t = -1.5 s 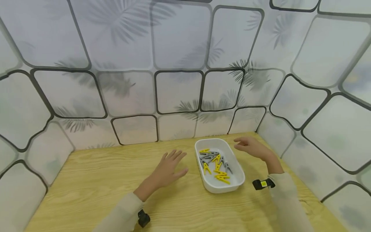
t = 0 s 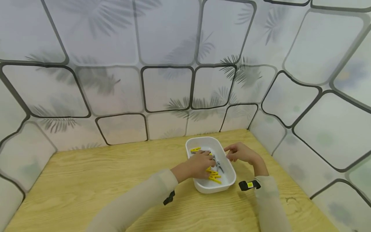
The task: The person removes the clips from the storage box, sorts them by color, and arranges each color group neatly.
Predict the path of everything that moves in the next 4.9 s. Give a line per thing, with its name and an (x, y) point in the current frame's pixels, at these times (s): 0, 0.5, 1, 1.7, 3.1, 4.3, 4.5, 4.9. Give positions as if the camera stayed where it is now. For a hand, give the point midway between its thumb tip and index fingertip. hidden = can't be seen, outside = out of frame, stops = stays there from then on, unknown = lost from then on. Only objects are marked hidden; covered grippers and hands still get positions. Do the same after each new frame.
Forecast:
yellow clothes clip: (215, 179) (215, 179) (215, 179) (217, 180) (135, 146) (113, 158) (113, 159) (112, 161)
left hand: (212, 171) (210, 178) (212, 177) (210, 178) (132, 152) (111, 163) (111, 166) (111, 168)

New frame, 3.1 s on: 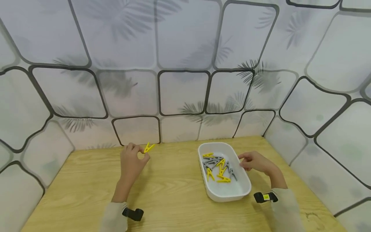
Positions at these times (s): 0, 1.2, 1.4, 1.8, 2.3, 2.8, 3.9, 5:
yellow clothes clip: (149, 148) (127, 159) (126, 160) stops
left hand: (145, 154) (125, 164) (124, 167) (124, 169) (123, 169) (130, 158) (224, 168) (227, 181)

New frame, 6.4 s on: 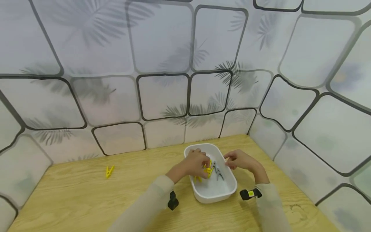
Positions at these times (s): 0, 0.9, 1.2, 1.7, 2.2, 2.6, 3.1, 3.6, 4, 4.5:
yellow clothes clip: (209, 171) (136, 159) (120, 170) stops
left hand: (207, 171) (135, 160) (121, 171) (116, 175) (118, 170) (122, 160) (143, 158) (180, 156) (199, 163) (199, 170)

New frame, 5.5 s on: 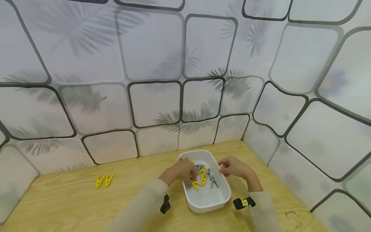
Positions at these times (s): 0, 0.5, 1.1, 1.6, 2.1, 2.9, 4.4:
yellow clothes clip: (195, 185) (196, 182) (177, 156) (135, 154) (98, 166) (88, 178) (89, 182)
left hand: (192, 184) (193, 181) (176, 160) (135, 158) (97, 171) (89, 181) (88, 182)

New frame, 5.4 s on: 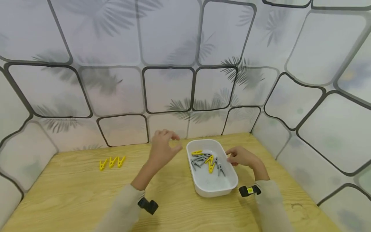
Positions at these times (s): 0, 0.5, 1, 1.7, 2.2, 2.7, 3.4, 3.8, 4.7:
yellow clothes clip: (211, 168) (211, 168) (211, 168) (211, 168) (212, 166) (213, 165) (208, 157) (189, 145) (135, 150)
left hand: (180, 142) (209, 160) (211, 166) (210, 170) (208, 169) (208, 166) (203, 158) (185, 149) (133, 154)

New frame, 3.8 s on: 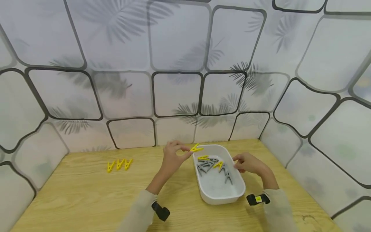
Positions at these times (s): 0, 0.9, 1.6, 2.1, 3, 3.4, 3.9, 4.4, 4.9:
yellow clothes clip: (197, 149) (142, 153) (134, 161) (135, 162) stops
left hand: (192, 153) (140, 156) (133, 165) (133, 167) (133, 169) (136, 163) (154, 148) (196, 145) (204, 155)

